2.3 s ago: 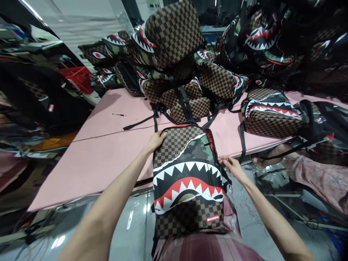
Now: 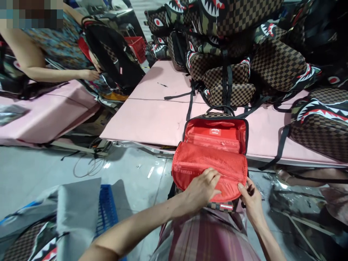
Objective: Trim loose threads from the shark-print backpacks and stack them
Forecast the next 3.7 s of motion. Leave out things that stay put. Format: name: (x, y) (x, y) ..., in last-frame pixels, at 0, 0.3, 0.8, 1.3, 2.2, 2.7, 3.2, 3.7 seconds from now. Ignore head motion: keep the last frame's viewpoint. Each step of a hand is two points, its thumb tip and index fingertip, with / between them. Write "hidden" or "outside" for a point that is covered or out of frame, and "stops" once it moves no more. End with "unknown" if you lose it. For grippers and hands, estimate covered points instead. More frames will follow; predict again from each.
small metal thread snips: (250, 190) (249, 188) (250, 192) (241, 196) (242, 192) (241, 191) (240, 190) hidden
left hand: (221, 194)/(222, 178) (228, 207)/(226, 182) (237, 214)/(245, 190) (228, 145)/(227, 140) (226, 149)/(223, 146) (242, 152)/(237, 150) (239, 150)/(234, 150) (196, 143)/(194, 144)
right hand: (239, 183)/(239, 175) (239, 185)/(239, 174) (238, 187)/(236, 178) (233, 189)/(229, 185) (234, 187)/(231, 188) (233, 186)/(228, 184) (231, 186)/(228, 186) unknown

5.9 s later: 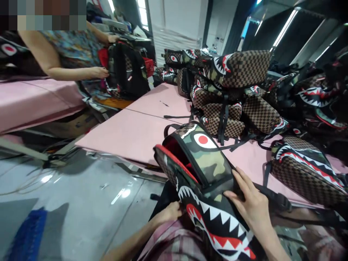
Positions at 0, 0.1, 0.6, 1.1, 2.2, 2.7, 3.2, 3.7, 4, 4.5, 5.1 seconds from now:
checkered shark-print backpack: (202, 187) (201, 187) (173, 180) (175, 196) (208, 195) (223, 187) (220, 188) (223, 189) (223, 188) (211, 194) (204, 210)
small metal thread snips: hidden hidden hidden hidden hidden (222, 207) (220, 210) (221, 209) (235, 212) hidden hidden
left hand: (187, 212)/(182, 216) (185, 215)/(181, 219) (180, 176)/(183, 172) (181, 199)/(181, 188) (158, 146)/(157, 153) (192, 176)/(190, 176) (188, 180)/(189, 183) (188, 148)/(186, 150) (194, 190)/(191, 186) (229, 176)/(222, 178) (203, 204)/(223, 191)
right hand: (231, 188)/(234, 170) (226, 190)/(229, 173) (204, 194)/(198, 184) (191, 182)/(182, 181) (245, 170)/(243, 178) (227, 201)/(219, 196) (226, 212)/(217, 203) (229, 212)/(221, 199) (243, 216)/(235, 208) (242, 194)/(235, 187) (221, 230)/(218, 232)

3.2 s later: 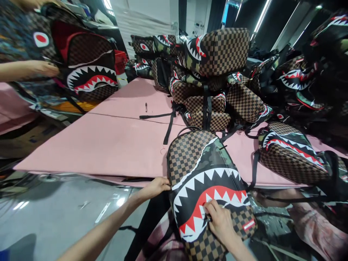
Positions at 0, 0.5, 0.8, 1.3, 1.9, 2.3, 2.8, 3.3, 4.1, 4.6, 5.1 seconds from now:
checkered shark-print backpack: (208, 192) (210, 192) (210, 192) (185, 217) (180, 235) (174, 241) (188, 213) (191, 205) (162, 205) (147, 206) (185, 233)
small metal thread snips: (209, 217) (210, 216) (225, 216) hidden hidden hidden hidden hidden (220, 180) (209, 216) outside
left hand: (170, 191)/(172, 193) (166, 153)/(165, 155) (177, 201)/(174, 197) (206, 190)/(200, 191) (179, 228)/(202, 207) (183, 210)/(187, 202) outside outside unknown
right hand: (216, 218)/(205, 210) (219, 217)/(209, 204) (233, 219)/(224, 211) (226, 205)/(218, 196) (203, 256)/(200, 260) outside outside outside (208, 182)/(205, 176) (191, 199)/(189, 189) outside

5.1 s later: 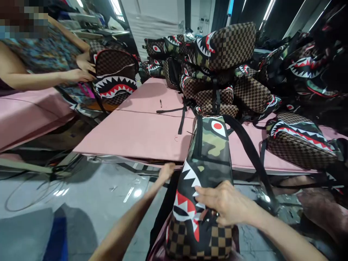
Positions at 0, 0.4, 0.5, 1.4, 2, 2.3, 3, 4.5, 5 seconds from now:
checkered shark-print backpack: (206, 185) (204, 187) (205, 187) (206, 191) (210, 176) (210, 176) (204, 187) (225, 139) (227, 146)
small metal thread snips: (209, 215) (226, 198) hidden hidden hidden hidden hidden (283, 108) (294, 90)
left hand: (174, 148)/(175, 150) (222, 156)/(230, 143) (219, 162)/(233, 145) (215, 166)/(228, 150) (197, 200)/(202, 205) (196, 203)/(202, 207) (204, 134)/(199, 138) (207, 161)/(207, 157) (251, 187)/(257, 174)
right hand: (213, 211)/(195, 198) (219, 194)/(204, 182) (225, 182)/(216, 172) (216, 197)/(216, 193) (223, 209)/(214, 208) (222, 213)/(214, 211) (222, 166)/(224, 154) (266, 104)/(262, 106) (276, 92)/(271, 93)

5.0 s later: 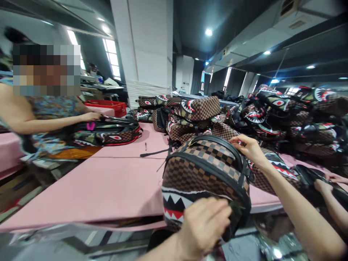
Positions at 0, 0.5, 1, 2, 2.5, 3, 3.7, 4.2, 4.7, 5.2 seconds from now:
checkered shark-print backpack: (207, 187) (213, 195) (208, 196) (200, 194) (199, 194) (200, 194) (200, 194) (199, 193) (202, 192) (204, 191)
small metal thread snips: (239, 143) (288, 177) (237, 188) (246, 179) (246, 185) (239, 176) (234, 177) (242, 172) (249, 191) (242, 185)
left hand: (225, 219)/(228, 207) (213, 182)/(222, 186) (217, 185)/(226, 189) (216, 187)/(224, 189) (216, 187)/(225, 188) (216, 185)/(225, 186) (219, 186)/(225, 186) (215, 186)/(225, 187) stops
right hand: (230, 144)/(229, 144) (273, 174)/(273, 166) (242, 182)/(230, 181) (238, 178)/(234, 180) (243, 178)/(233, 172) (249, 178)/(239, 172) (243, 176)/(236, 173) (246, 167)/(240, 169) (256, 196)/(254, 192) (252, 192)/(248, 188)

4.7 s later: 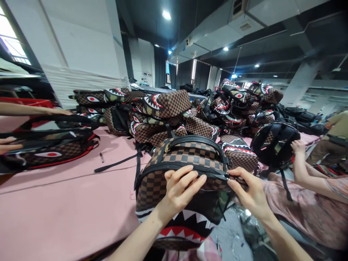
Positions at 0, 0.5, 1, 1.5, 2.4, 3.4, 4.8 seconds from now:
checkered shark-print backpack: (182, 192) (184, 190) (184, 190) (184, 190) (184, 190) (183, 191) (188, 187)
small metal thread snips: (224, 177) (219, 174) (218, 173) (216, 171) (221, 170) (214, 166) (225, 175)
right hand: (230, 180)/(228, 176) (226, 177)/(224, 175) (227, 177)/(224, 174) (224, 175)/(221, 171) (231, 171)/(227, 168) (219, 168)/(224, 170) (232, 178)/(228, 173)

